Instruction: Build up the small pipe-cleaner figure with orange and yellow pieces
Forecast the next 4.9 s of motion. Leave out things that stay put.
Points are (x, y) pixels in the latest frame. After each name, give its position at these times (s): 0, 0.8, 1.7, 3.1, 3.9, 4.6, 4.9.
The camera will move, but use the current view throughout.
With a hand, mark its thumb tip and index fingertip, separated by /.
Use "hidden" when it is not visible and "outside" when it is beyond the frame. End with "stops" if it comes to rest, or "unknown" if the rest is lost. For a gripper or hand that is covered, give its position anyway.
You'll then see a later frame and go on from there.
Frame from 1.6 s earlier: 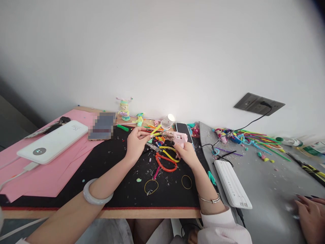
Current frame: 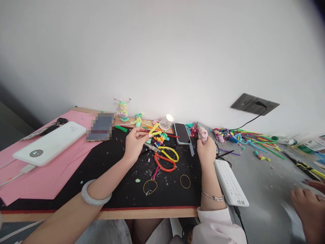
pink hot glue gun: (203, 134) (199, 139) (201, 142) stops
folded yellow pipe-cleaner piece: (154, 130) (156, 130) (164, 141) (165, 145) stops
left hand: (152, 135)/(146, 131) (155, 136)/(150, 133) (165, 148)/(161, 142) (164, 144)/(158, 152) (164, 144)/(159, 152) (165, 145)/(162, 153) (165, 145)/(162, 153)
right hand: (200, 139)/(203, 138) (196, 140)/(196, 137) (169, 143)/(170, 144) (169, 145)/(170, 152) (169, 146)/(170, 152) stops

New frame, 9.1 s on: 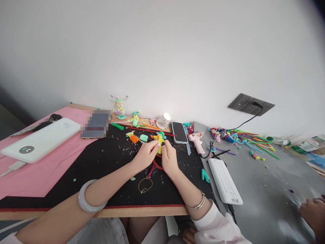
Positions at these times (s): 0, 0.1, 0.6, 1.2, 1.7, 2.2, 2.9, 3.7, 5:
folded yellow pipe-cleaner piece: (160, 143) (160, 143) (160, 143) (160, 143) (160, 143) (159, 142) (158, 140) (155, 138) (159, 142)
left hand: (160, 144)/(155, 151) (160, 144)/(155, 151) (160, 143)/(155, 151) (160, 144)/(155, 151) (160, 144)/(156, 152) (158, 143)/(154, 150) (157, 143)/(154, 151) (155, 138)/(150, 146) (156, 141)/(155, 144)

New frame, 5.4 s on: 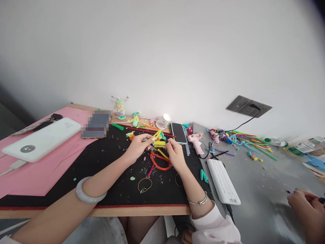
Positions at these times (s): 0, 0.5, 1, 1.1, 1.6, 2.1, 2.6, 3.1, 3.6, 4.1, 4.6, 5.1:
pink hot glue gun: (195, 141) (195, 141) (195, 141) (195, 141) (193, 138) (195, 138) (199, 137) (198, 132) (183, 138) (175, 140) stops
folded yellow pipe-cleaner piece: (157, 139) (160, 138) (160, 138) (160, 138) (156, 134) (156, 135) (155, 135) (155, 134) (153, 132) (155, 134) stops
left hand: (156, 138)/(155, 141) (158, 141)/(157, 141) (158, 140)/(157, 140) (158, 140)/(157, 140) (153, 135)/(151, 135) (153, 134)/(151, 135) (152, 134)/(150, 135) (152, 134)/(150, 135) (150, 133)/(149, 134) (152, 135)/(151, 136) stops
right hand: (168, 143)/(167, 150) (170, 141)/(171, 149) (169, 141)/(170, 149) (169, 141)/(170, 149) (187, 139)/(191, 132) (195, 147)/(200, 142) (198, 145)/(204, 140) (195, 141)/(200, 135) (177, 140)/(174, 135) (171, 143)/(168, 146) stops

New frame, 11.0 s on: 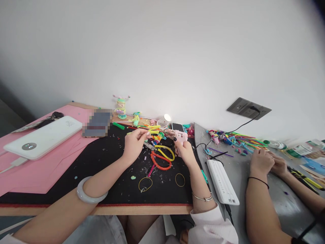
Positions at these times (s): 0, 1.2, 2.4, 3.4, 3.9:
pink hot glue gun: (180, 138) (198, 142) stops
folded yellow pipe-cleaner piece: (153, 130) (166, 151) (161, 144) stops
left hand: (150, 133)/(150, 133) (163, 149)/(160, 150) (162, 145)/(158, 152) stops
right hand: (175, 139)/(176, 149) (180, 141)/(181, 145) (166, 144)/(167, 150) (164, 147)/(164, 152) (187, 158)/(194, 161)

